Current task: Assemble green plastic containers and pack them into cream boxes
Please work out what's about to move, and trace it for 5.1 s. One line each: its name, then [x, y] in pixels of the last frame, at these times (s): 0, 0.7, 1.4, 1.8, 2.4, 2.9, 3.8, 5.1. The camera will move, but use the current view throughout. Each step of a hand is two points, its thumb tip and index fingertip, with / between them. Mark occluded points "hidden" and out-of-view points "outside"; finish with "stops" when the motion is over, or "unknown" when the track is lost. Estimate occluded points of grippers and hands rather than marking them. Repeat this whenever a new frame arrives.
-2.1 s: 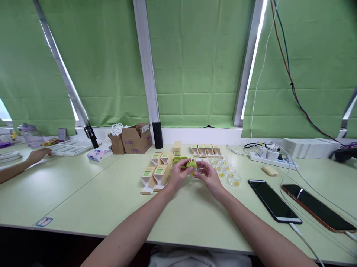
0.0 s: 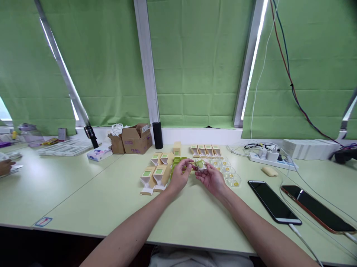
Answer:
green and clear plastic container: [200, 166] [196, 166] [194, 169] [195, 175] [196, 181] stops
small cream box with green label: [194, 149] [194, 149] [194, 149] [194, 149] [194, 149] [194, 149] [195, 149] [198, 156]
left hand: [193, 164]/[193, 162] [195, 169]/[192, 160] [197, 175]/[195, 163] [197, 184]/[200, 172] [198, 188]/[201, 176] [182, 161]/[187, 156] [193, 162]/[197, 161] [185, 188]/[199, 178]
right hand: [204, 163]/[202, 163] [201, 166]/[205, 159] [201, 167]/[205, 159] [207, 164]/[209, 159] [205, 164]/[208, 159] [207, 162]/[209, 159] [207, 162]/[208, 159] [202, 155]/[201, 156]

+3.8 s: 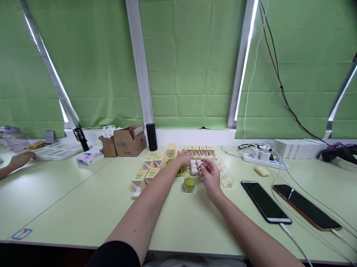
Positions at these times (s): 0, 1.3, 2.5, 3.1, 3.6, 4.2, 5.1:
small cream box with green label: [189, 151] [189, 159] [188, 170] [181, 158] [188, 166] stops
left hand: [187, 164]/[192, 163] [177, 192]/[191, 181] [180, 169]/[185, 166] [183, 165]/[182, 154] [186, 163]/[180, 156] [189, 172]/[187, 160] [189, 170]/[187, 163]
right hand: [200, 164]/[201, 161] [195, 157]/[194, 159] [202, 167]/[200, 156] [201, 167]/[200, 156] [197, 169]/[192, 162] [197, 168]/[195, 159] [194, 171]/[193, 161]

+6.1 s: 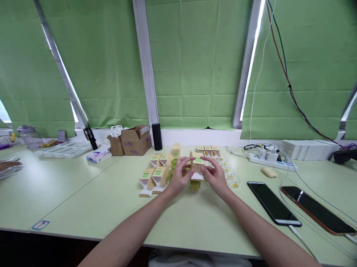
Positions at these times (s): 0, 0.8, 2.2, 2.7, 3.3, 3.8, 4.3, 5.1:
small cream box with green label: [197, 164] [196, 163] [195, 161] [195, 161] [195, 161] [195, 160] [195, 154] [187, 162]
left hand: [196, 170]/[195, 159] [195, 170]/[193, 159] [195, 170]/[191, 161] [195, 169]/[191, 161] [195, 169]/[191, 163] [195, 168]/[191, 161] [194, 167]/[191, 155] [188, 167]/[184, 158]
right hand: [202, 167]/[201, 159] [202, 167]/[200, 159] [199, 171]/[199, 160] [199, 170]/[198, 160] [199, 169]/[198, 161] [198, 169]/[198, 160] [197, 173]/[196, 158] [197, 186]/[193, 177]

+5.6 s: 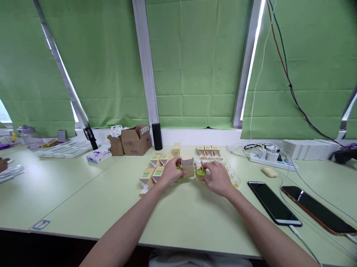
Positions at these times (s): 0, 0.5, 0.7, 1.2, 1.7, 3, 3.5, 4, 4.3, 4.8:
green and clear plastic container: [201, 174] [209, 162] [210, 162] [212, 161] [209, 161] [199, 167] [197, 173] [195, 175] stops
small cream box with green label: [187, 168] [195, 179] [195, 179] [195, 178] [195, 179] [196, 181] stops
left hand: [184, 172]/[184, 164] [192, 183]/[192, 174] [193, 185]/[192, 169] [193, 175]/[196, 175] [192, 168]/[194, 163] [187, 177]/[193, 162] stops
right hand: [203, 177]/[202, 171] [209, 164]/[211, 158] [210, 163]/[212, 157] [211, 162]/[214, 156] [209, 163]/[212, 156] [201, 170]/[199, 164] [200, 178]/[198, 172] [200, 172]/[198, 173] stops

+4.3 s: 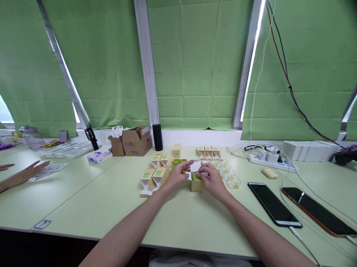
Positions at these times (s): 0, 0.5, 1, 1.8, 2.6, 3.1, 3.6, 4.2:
left hand: [188, 178]/[194, 162] [188, 178]/[194, 162] [188, 178]/[194, 162] [191, 173]/[194, 162] [195, 175]/[195, 164] [195, 175]/[195, 164] [195, 175]/[191, 164] [195, 175]/[196, 172]
right hand: [199, 174]/[198, 175] [199, 174]/[197, 176] [201, 172]/[198, 174] [206, 169]/[204, 165] [201, 171]/[203, 167] [199, 173]/[202, 168] [199, 174]/[202, 168] [203, 173]/[201, 168]

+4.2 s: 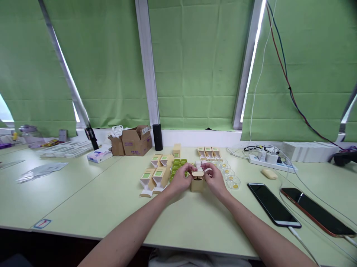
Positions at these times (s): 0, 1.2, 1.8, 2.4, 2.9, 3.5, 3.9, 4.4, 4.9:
left hand: [195, 175]/[196, 172] [195, 173]/[196, 171] [194, 175]/[196, 171] [193, 177]/[197, 172] [193, 178]/[197, 171] [191, 174]/[195, 169] [190, 171]/[192, 169] [188, 171]/[191, 170] [198, 185]/[204, 170]
right hand: [203, 173]/[201, 168] [203, 178]/[202, 178] [203, 180]/[202, 181] [201, 176]/[202, 172] [202, 179]/[200, 170] [202, 181]/[199, 169] [207, 177]/[202, 166] [210, 175]/[204, 166] [211, 173]/[207, 165]

